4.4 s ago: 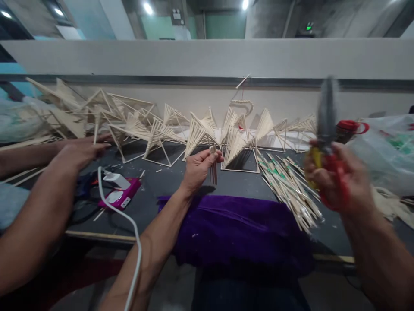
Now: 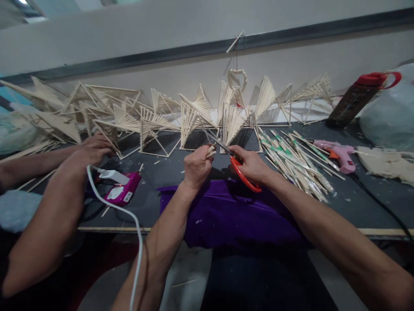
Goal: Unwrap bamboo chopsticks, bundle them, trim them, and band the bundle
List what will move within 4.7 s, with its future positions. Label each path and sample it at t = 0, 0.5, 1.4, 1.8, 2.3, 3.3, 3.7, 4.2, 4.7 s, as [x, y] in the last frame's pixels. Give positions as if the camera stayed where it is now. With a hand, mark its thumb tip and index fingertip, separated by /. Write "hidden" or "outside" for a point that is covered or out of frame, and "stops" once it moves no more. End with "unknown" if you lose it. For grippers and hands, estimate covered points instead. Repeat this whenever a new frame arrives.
red and yellow handled scissors: [232, 155] [232, 155] [232, 155] [238, 149] [244, 143] [240, 147] [237, 153] [235, 153] [231, 162]
bundle of short bamboo sticks: [210, 152] [209, 151] [210, 153] [201, 146] [210, 149] [205, 151] [207, 154] [201, 155] [199, 153]
left hand: [211, 152]/[214, 155] [214, 150]/[213, 153] [213, 151]/[215, 157] [206, 143]/[206, 142] [218, 134]/[221, 136] [211, 136]/[215, 140] [214, 140]/[219, 144] [210, 139]/[220, 145] [206, 133]/[212, 142]
right hand: [229, 166]/[225, 156] [232, 164]/[227, 155] [232, 164]/[226, 155] [237, 157]/[233, 149] [235, 151]/[238, 141] [232, 156]/[235, 144] [230, 162]/[233, 149] [230, 164]/[231, 151] [232, 167]/[232, 157]

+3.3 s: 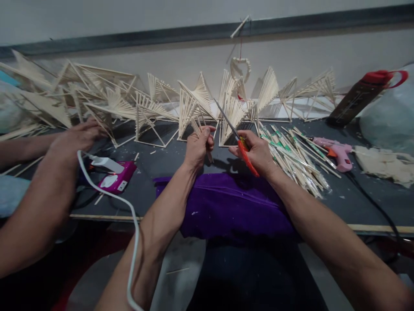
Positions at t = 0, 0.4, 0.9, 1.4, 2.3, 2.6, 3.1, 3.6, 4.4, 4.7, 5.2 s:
red and yellow handled scissors: [239, 140] [236, 146] [234, 146] [228, 155] [228, 162] stops
bundle of short bamboo sticks: [203, 142] [205, 145] [199, 146] [197, 143] [210, 140] [211, 141] [212, 140] stops
left hand: [211, 126]/[214, 131] [214, 130]/[218, 135] [209, 129]/[219, 136] [205, 122]/[211, 132] [219, 129]/[221, 137] [219, 127]/[220, 138] [221, 129]/[223, 138] stops
right hand: [231, 148]/[234, 136] [228, 154]/[232, 141] [228, 156]/[230, 144] [230, 160]/[231, 150] [234, 166]/[234, 160] [295, 145]/[287, 147] [314, 149]/[309, 149] [318, 153]/[317, 157] [294, 136]/[291, 136] [301, 135]/[297, 136] [289, 131]/[288, 128]

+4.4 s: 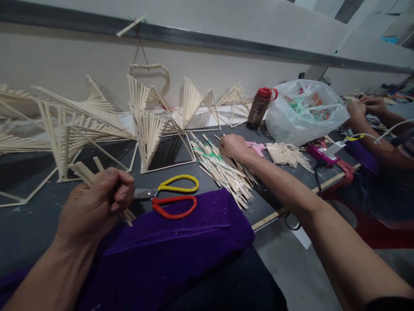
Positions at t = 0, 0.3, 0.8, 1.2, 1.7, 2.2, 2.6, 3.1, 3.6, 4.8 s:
bundle of short bamboo sticks: [105, 188] [105, 191] [105, 190] [104, 191] [103, 191] [105, 190] [102, 191] [98, 193] [76, 199] [56, 210]
single bare bamboo stick: hidden hidden [218, 123] [216, 119] [218, 120] [217, 119] [217, 117] [217, 120] [188, 129] [90, 192]
left hand: [121, 171]/[130, 180] [123, 171]/[131, 181] [122, 170]/[131, 181] [121, 171]/[130, 182] [123, 171]/[131, 182] [122, 170]/[131, 182] [120, 172]/[129, 182] [116, 171]/[125, 182] [103, 174]/[113, 173] [45, 172]/[75, 175]
right hand: [224, 148]/[223, 148] [230, 145]/[228, 146] [220, 143]/[219, 140] [218, 141]/[219, 136] [220, 141]/[221, 141] [220, 142]/[220, 140] [220, 143]/[220, 138] [223, 127]/[221, 128] [202, 117]/[207, 122] [108, 200]/[133, 200]

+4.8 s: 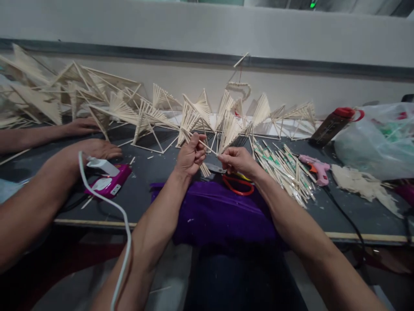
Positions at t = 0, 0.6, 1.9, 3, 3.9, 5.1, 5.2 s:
bundle of short bamboo sticks: [196, 153] [202, 153] [209, 154] [211, 152] [210, 149] stops
left hand: [201, 133]/[205, 139] [212, 142]/[214, 143] [219, 148]/[220, 155] [223, 147]/[225, 151] [222, 146]/[224, 149] stops
right hand: [217, 157]/[223, 163] [213, 172]/[216, 173] [224, 149]/[220, 147] [281, 168]/[291, 163] [303, 158]/[301, 163] [286, 167]/[283, 168] [291, 164]/[289, 167]

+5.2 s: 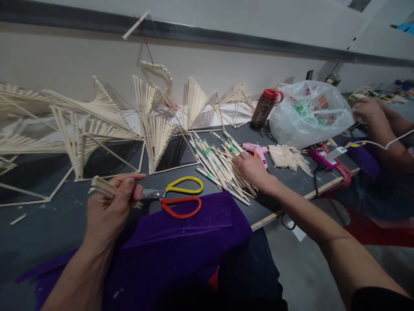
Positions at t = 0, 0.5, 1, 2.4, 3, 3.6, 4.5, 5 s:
chopsticks in green-printed wrapper: hidden hidden hidden [237, 148] [249, 144] [239, 147] [231, 135] [242, 148]
right hand: [236, 163]/[236, 164] [231, 153]/[230, 153] [241, 148]/[237, 145] [241, 156]/[244, 155] [252, 149]/[253, 155] [244, 149]/[242, 148] [226, 109]/[223, 108] [247, 133]/[245, 136]

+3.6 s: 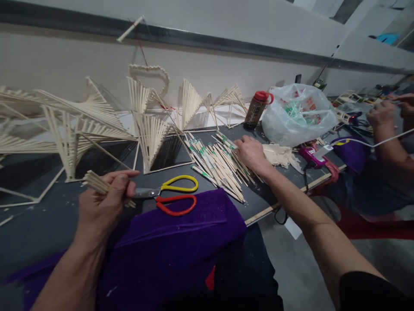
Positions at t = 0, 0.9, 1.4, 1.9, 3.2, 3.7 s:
chopsticks in green-printed wrapper: [233, 147] [225, 135] [235, 147] stops
right hand: [237, 149]/[236, 147] [219, 110]/[217, 109] [240, 133]/[238, 136] [237, 166]/[237, 167] [253, 160]/[254, 165] [254, 169]/[257, 171]

